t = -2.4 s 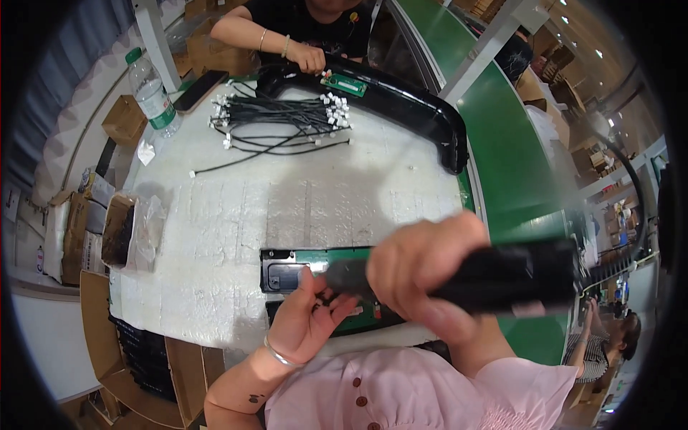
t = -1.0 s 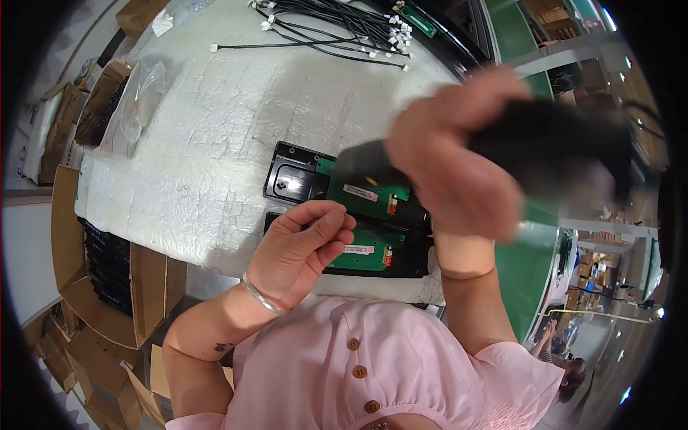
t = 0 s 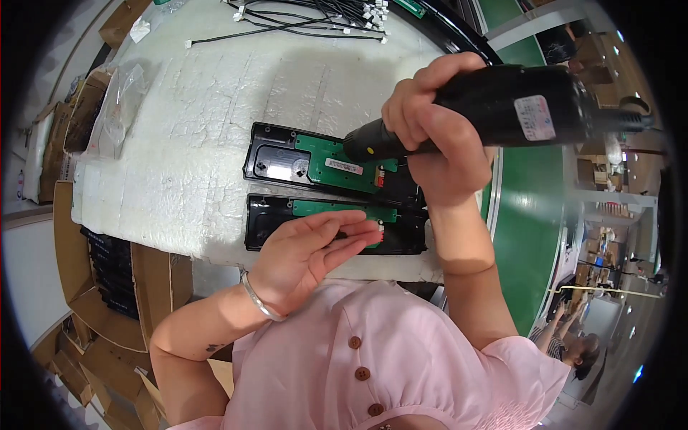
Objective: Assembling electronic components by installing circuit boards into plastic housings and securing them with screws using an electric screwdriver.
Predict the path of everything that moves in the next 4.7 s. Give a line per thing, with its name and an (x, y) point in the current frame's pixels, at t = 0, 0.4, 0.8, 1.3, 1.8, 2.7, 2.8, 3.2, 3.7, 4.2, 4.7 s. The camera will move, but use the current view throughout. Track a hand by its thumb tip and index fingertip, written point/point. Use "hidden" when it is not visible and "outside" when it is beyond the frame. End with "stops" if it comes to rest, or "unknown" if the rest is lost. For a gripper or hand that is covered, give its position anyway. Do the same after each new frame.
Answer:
black electric screwdriver: (468, 110) (447, 94) (552, 191) (588, 271) (577, 275) (537, 203) (530, 192) (439, 128) (415, 114) (524, 267) (531, 258)
handful of small black screws: (340, 234) hidden hidden hidden hidden (352, 244) (353, 252) (338, 263) (332, 260) hidden hidden
left hand: (331, 207)/(360, 211) (322, 215)/(347, 220) (334, 213)/(356, 213) (326, 198)/(336, 192) (320, 187)/(333, 195) (346, 206)/(379, 206) (353, 217)/(382, 212) (347, 235)/(375, 238) (340, 226)/(360, 239) (341, 212)/(365, 210) (336, 224)/(355, 214)
right hand: (427, 110)/(432, 81) (387, 106)/(397, 84) (541, 220)/(557, 170) (559, 311)/(586, 277) (544, 317)/(578, 280) (505, 203)/(519, 142) (497, 186)/(509, 125) (400, 133)/(400, 91) (361, 128)/(372, 101) (560, 319)/(597, 274) (557, 301)/(585, 253)

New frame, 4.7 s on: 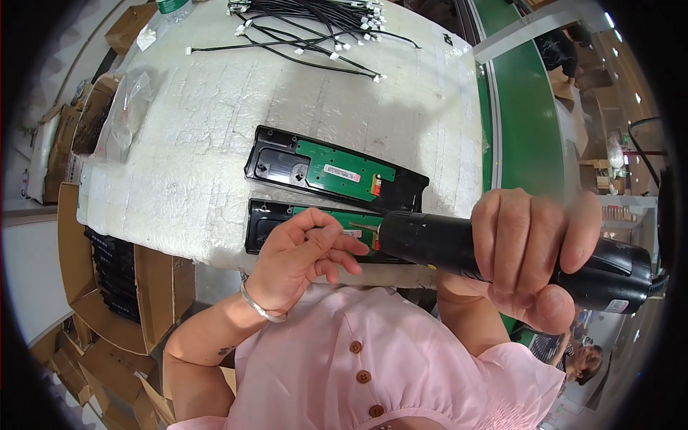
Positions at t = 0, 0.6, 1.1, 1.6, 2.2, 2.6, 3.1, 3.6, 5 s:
black electric screwdriver: (516, 255) (507, 272) (468, 181) (446, 155) (512, 270) (510, 220) (468, 121) (530, 246) (475, 165)
handful of small black screws: hidden hidden hidden (328, 252) (350, 250) (366, 248) (338, 248) hidden hidden
left hand: (331, 230)/(351, 220) (330, 219)/(347, 217) (355, 236)/(380, 234) (356, 245)/(367, 247) (341, 213)/(355, 214) (364, 211)/(392, 211) (366, 248)/(382, 242) (356, 223)/(367, 222) (360, 250)/(371, 240)
right hand: (543, 296)/(572, 248) (540, 324)/(579, 287) (458, 181)/(464, 136) (402, 159)/(413, 126) (546, 344)/(582, 300) (507, 239)/(533, 205) (433, 122)/(436, 104) (553, 308)/(586, 264) (422, 168)/(433, 142)

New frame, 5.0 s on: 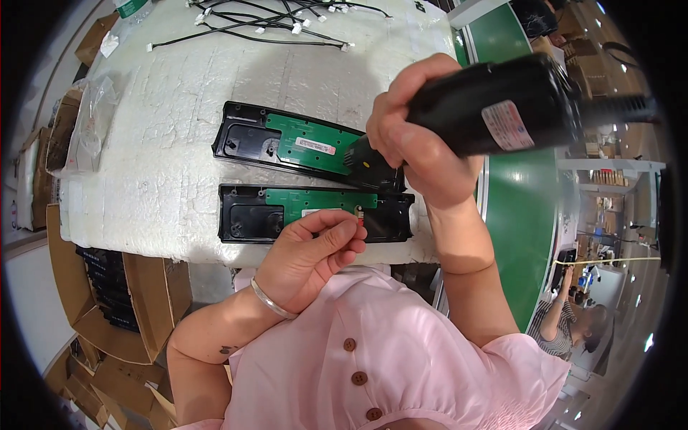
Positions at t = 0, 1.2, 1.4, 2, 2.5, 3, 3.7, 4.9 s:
black electric screwdriver: (457, 116) (512, 286) (496, 287) (461, 184) (496, 266) (486, 299) (466, 214) (482, 267)
left hand: (341, 227)/(353, 216) (341, 223)/(355, 222) (334, 225)/(352, 232) (345, 241)/(358, 236) (337, 233)/(347, 230) (334, 227)/(342, 235) (344, 249)/(365, 243) (346, 242)/(372, 247)
right hand: (395, 125)/(405, 96) (518, 372)/(563, 319) (508, 368)/(548, 316) (422, 182)/(430, 148) (504, 307)/(542, 257) (492, 375)/(532, 329) (440, 212)/(449, 171) (456, 294)/(490, 253)

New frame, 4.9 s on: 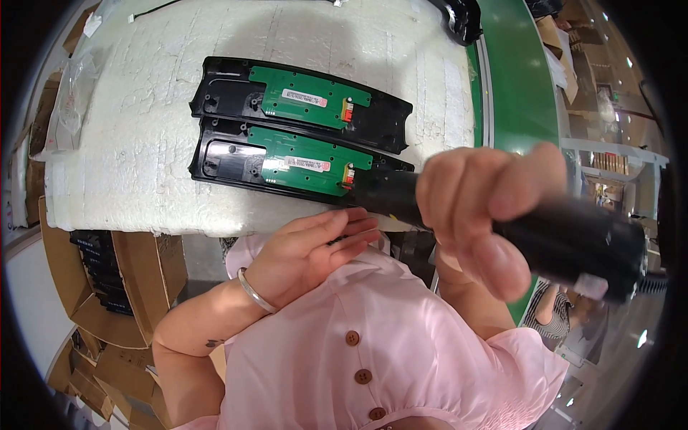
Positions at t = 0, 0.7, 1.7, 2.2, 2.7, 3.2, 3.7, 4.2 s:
black electric screwdriver: (505, 224) (485, 200) (513, 273) (502, 295) (515, 172) (504, 147) (510, 266) (449, 182)
handful of small black screws: (333, 242) (322, 244) hidden hidden (335, 243) (326, 244) (318, 245) (309, 246)
left hand: (336, 204)/(366, 210) (334, 217)/(362, 215) (347, 182)/(362, 195) (342, 180)/(361, 191) (340, 213)/(362, 221) (341, 208)/(347, 201) (323, 193)/(341, 196) (308, 208)/(342, 209)
right hand: (472, 259)/(513, 206) (425, 230)/(468, 187) (515, 350)/(558, 320) (499, 373)/(532, 352) (507, 167)/(511, 123) (472, 143)/(480, 111) (523, 361)/(568, 314) (413, 202)/(437, 135)

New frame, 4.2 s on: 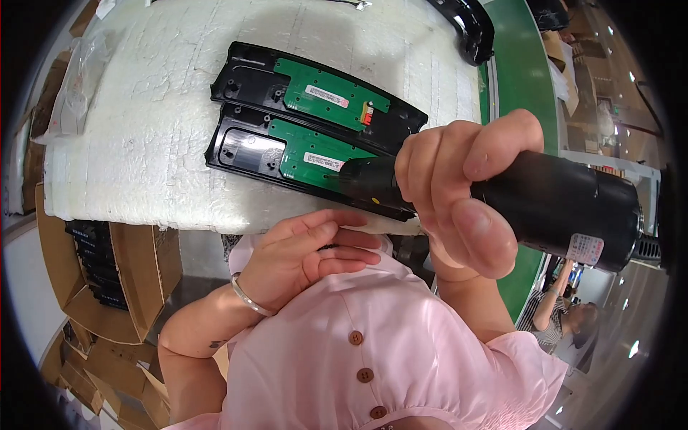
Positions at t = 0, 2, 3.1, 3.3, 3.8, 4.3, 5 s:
black electric screwdriver: (495, 196) (432, 173) (521, 251) (523, 242) (586, 277) (484, 88) (458, 88)
handful of small black screws: (327, 247) hidden hidden hidden hidden (298, 234) hidden
left hand: (330, 209)/(360, 212) (307, 216)/(326, 203) (306, 191)/(318, 191) (307, 186)/(317, 186) (301, 179)/(311, 187) (296, 201)/(321, 206) (303, 205)/(313, 191)
right hand: (463, 212)/(486, 153) (347, 191)/(393, 121) (563, 324)/(618, 276) (562, 326)/(623, 271) (555, 308)/(588, 252) (441, 81)/(452, 30) (366, 99)/(388, 58)

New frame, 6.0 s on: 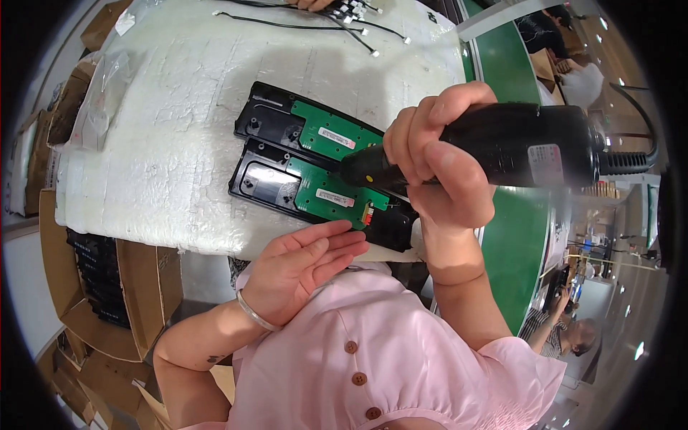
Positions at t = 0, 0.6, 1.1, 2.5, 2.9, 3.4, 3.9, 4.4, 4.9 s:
black electric screwdriver: (471, 148) (446, 129) (503, 246) (409, 68) (479, 151) (464, 166) (451, 164) stops
black housing with green circuit board: (328, 135) (328, 135) (328, 135) (328, 135) (328, 135) (328, 135) (328, 135) (328, 135) (392, 133)
black housing with green circuit board: (325, 195) (325, 195) (325, 195) (325, 195) (325, 195) (325, 195) (325, 195) (323, 202) (353, 158)
left hand: (326, 238)/(347, 221) (321, 224)/(335, 218) (308, 205)/(324, 202) (340, 195)/(358, 183) (136, 140)/(148, 147) (88, 76)/(95, 85) (54, 82)/(63, 69) (297, 225)/(320, 173) (324, 121)/(336, 106)
right hand: (440, 144)/(440, 106) (387, 133)/(398, 103) (526, 333)/(576, 276) (362, 84)/(367, 47) (469, 128)/(465, 127) (448, 155)/(454, 143) (447, 161)/(462, 136) (445, 166)/(464, 144) (449, 175)/(469, 153)

